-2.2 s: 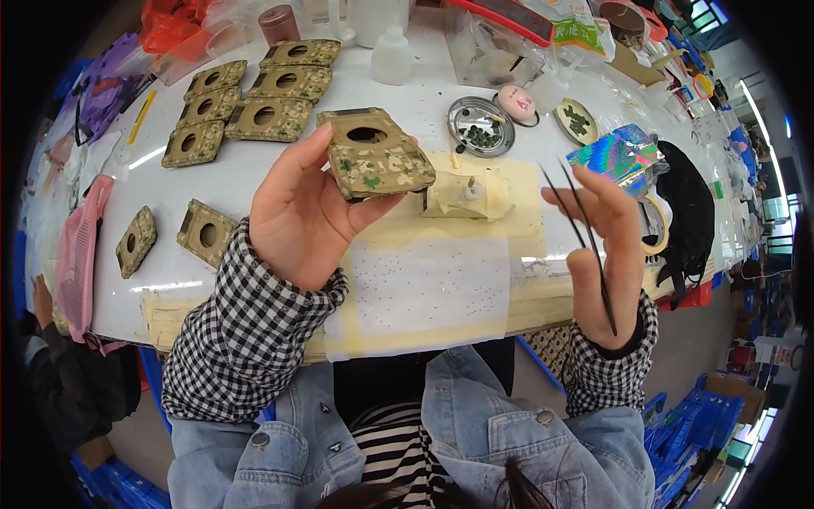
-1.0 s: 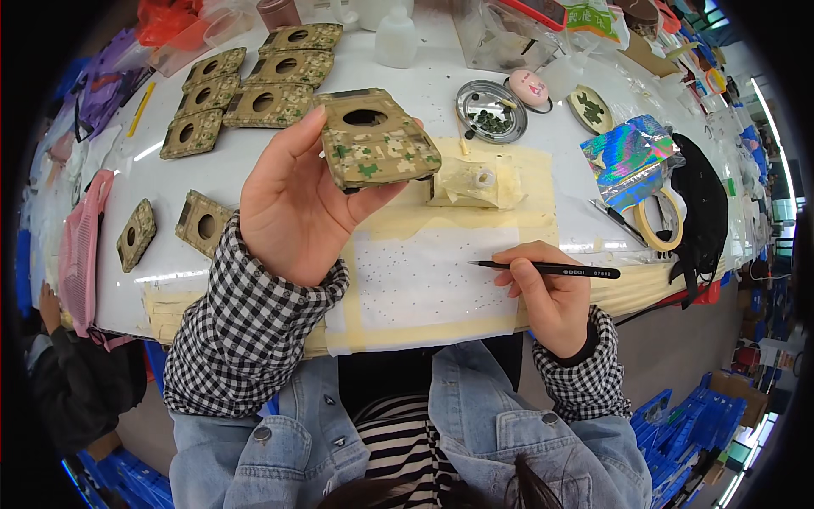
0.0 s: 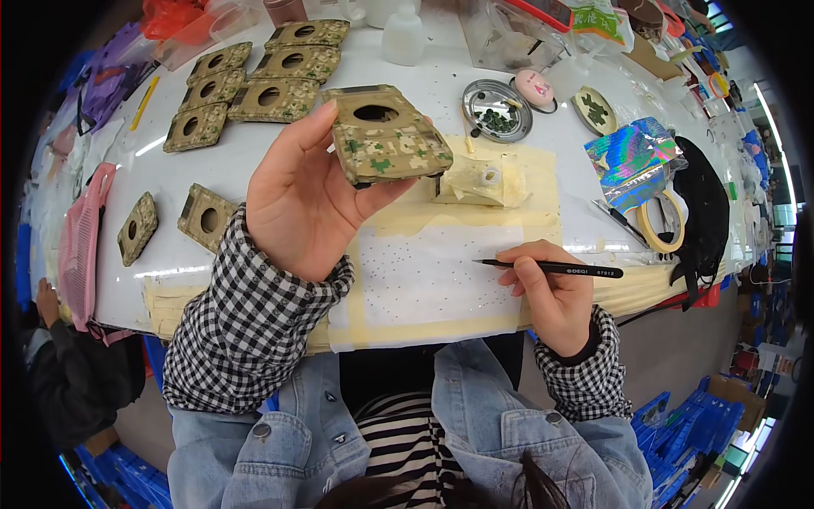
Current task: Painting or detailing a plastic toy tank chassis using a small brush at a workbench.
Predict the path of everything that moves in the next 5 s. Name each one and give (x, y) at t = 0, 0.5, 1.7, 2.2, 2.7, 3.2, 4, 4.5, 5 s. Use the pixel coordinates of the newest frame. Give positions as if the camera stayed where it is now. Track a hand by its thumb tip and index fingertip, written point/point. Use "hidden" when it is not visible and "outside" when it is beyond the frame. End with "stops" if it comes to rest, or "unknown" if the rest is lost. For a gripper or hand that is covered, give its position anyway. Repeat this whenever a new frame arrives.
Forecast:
camouflage toy tank chassis: (385, 132) hidden hidden hidden (389, 134) (389, 135) (390, 137) (401, 160) (413, 222)
black tweezers: (552, 267) (552, 266) (527, 318) (526, 317) (527, 317) (536, 314) (528, 318) (553, 318) (563, 267)
right hand: (518, 262)/(505, 258) (518, 261)/(504, 258) (489, 308)/(493, 279) (490, 307)/(494, 279) (492, 306)/(493, 278) (496, 302)/(498, 277) (489, 309)/(495, 275) (513, 309)/(530, 270) (510, 251)/(529, 200)

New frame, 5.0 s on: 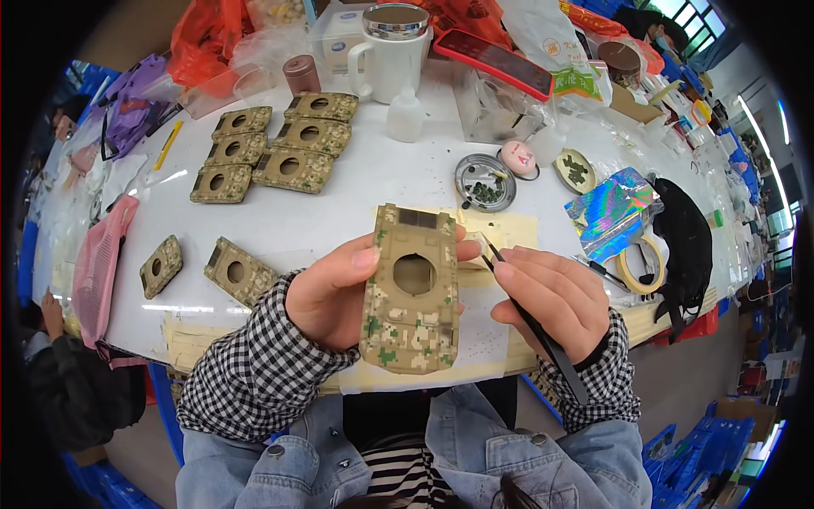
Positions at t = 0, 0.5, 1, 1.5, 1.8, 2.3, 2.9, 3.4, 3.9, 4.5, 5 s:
camouflage toy tank chassis: (412, 288) (412, 305) (421, 306) (422, 314) (424, 317) (424, 317) (424, 318) (425, 318) (426, 318) (423, 299) (421, 260)
black tweezers: (532, 318) (561, 281) (568, 264) (568, 249) (567, 248) (565, 248) (564, 247) (564, 245) (562, 243) (572, 250) (553, 317)
left hand: (376, 249)/(453, 230) (382, 272)/(455, 244) (389, 278)/(452, 251) (395, 287)/(450, 259) (397, 293)/(447, 260) unknown
right hand: (489, 308)/(501, 268) (516, 284)/(517, 248) (539, 264)/(526, 241) (564, 243)/(527, 246) (562, 240)/(526, 248) (557, 238)/(523, 247) (559, 235)/(522, 246) (557, 234)/(522, 243) (557, 231)/(520, 242) (573, 242)/(536, 241) (502, 344)/(488, 297)

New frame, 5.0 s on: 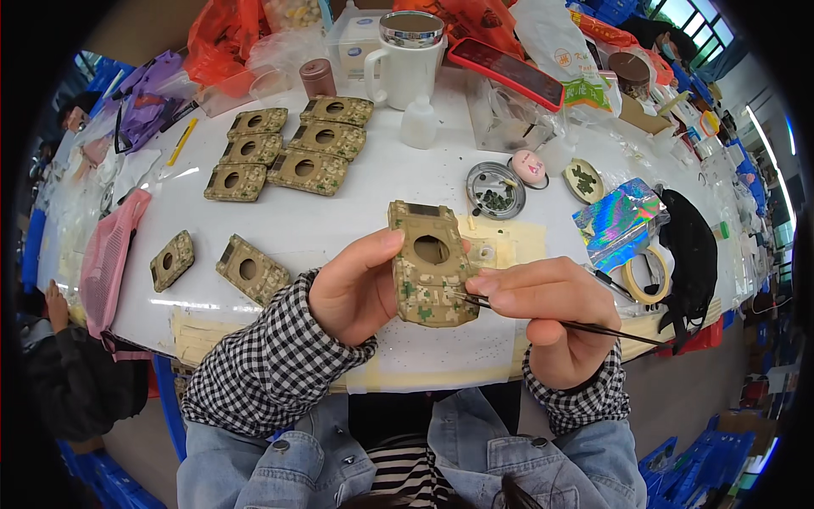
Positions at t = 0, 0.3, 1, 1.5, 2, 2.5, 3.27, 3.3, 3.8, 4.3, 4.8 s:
camouflage toy tank chassis: (432, 263) (434, 262) hidden hidden (434, 247) stops
black tweezers: (560, 321) (547, 330) (542, 336) (541, 337) (547, 307) (540, 290) stops
right hand: (510, 346)/(498, 301) (481, 347)/(478, 302) (470, 349)/(471, 300) (471, 351)/(473, 300) (476, 320)/(472, 269) (464, 293)/(461, 256) stops

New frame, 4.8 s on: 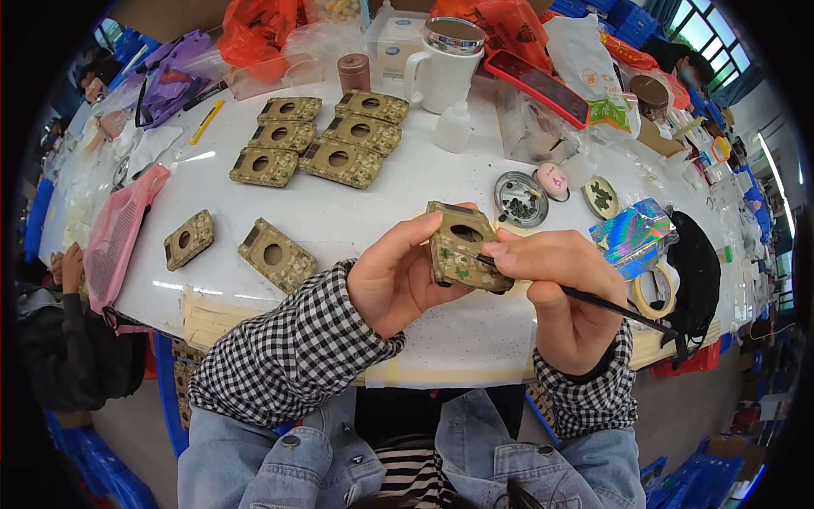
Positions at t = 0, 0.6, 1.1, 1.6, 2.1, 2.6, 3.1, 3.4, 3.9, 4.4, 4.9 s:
camouflage toy tank chassis: (467, 247) (450, 237) (446, 235) (459, 252) (458, 248) (457, 243) (441, 224) (440, 225) (441, 226) (447, 228) (448, 228)
black tweezers: (576, 294) (591, 268) (549, 278) (578, 272) (573, 272) (612, 271) (559, 279) (596, 318) (551, 317) (546, 319) (545, 319)
small yellowish applicator stick: (516, 252) (516, 252) (515, 253) (535, 251) (528, 250) (580, 243) (512, 253) stops
left hand: (429, 212)/(476, 212) (409, 206)/(456, 203) (407, 205)/(451, 202) (426, 215)/(472, 214) unknown
right hand: (506, 294)/(506, 258) (559, 262)/(564, 242) (525, 261)/(536, 248) (537, 255)/(536, 237) (531, 251)/(529, 240) (577, 243)/(577, 233) (532, 260)/(544, 233) (573, 313)/(589, 267) (526, 318)/(517, 316) (519, 320)/(513, 317) (518, 321)/(512, 318)

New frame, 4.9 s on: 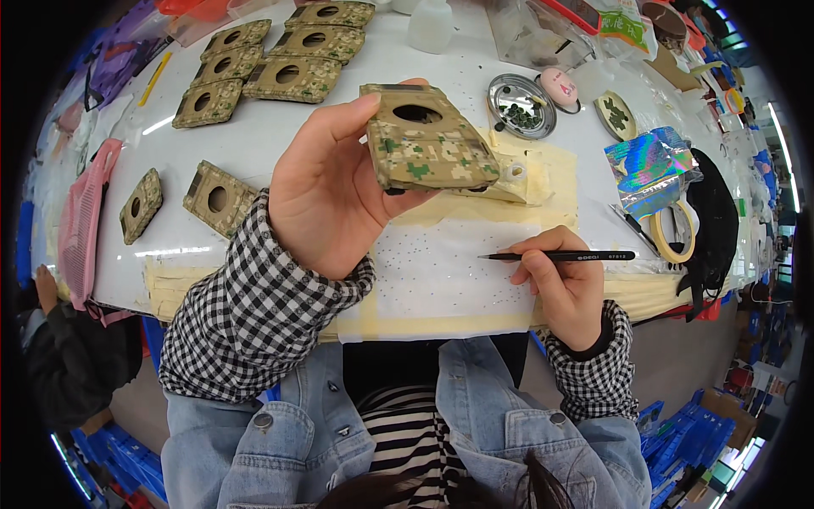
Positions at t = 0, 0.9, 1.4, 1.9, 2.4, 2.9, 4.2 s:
black tweezers: (558, 256) (558, 255) (559, 255) (558, 255) (561, 256) (554, 267) (588, 249)
right hand: (525, 256)/(518, 253) (527, 255)/(517, 253) (525, 254)/(518, 253) (527, 253)/(519, 253) (529, 256)/(521, 252) (514, 268)/(510, 263) (560, 247)/(551, 241)

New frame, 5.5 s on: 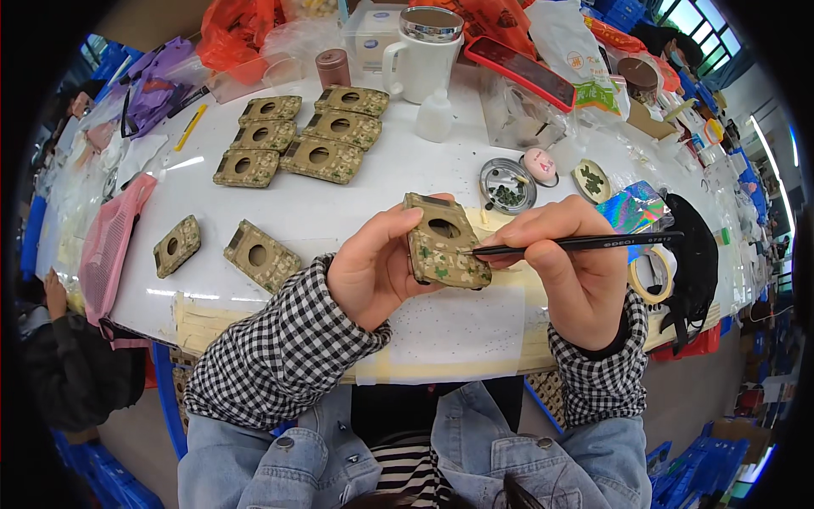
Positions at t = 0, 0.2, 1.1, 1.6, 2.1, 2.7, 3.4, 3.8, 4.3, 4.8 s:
black tweezers: (575, 243) (572, 246) (572, 250) (572, 250) (572, 250) (571, 252) (573, 253) (576, 251) (566, 236) (567, 227)
right hand: (522, 247)/(511, 241) (519, 250)/(509, 242) (520, 254)/(512, 242) (511, 252)/(504, 242) (510, 253)/(504, 242) (507, 259)/(503, 242) (508, 258)/(503, 238) (525, 250)/(512, 234) (522, 232)/(507, 225) (529, 222)/(510, 219)

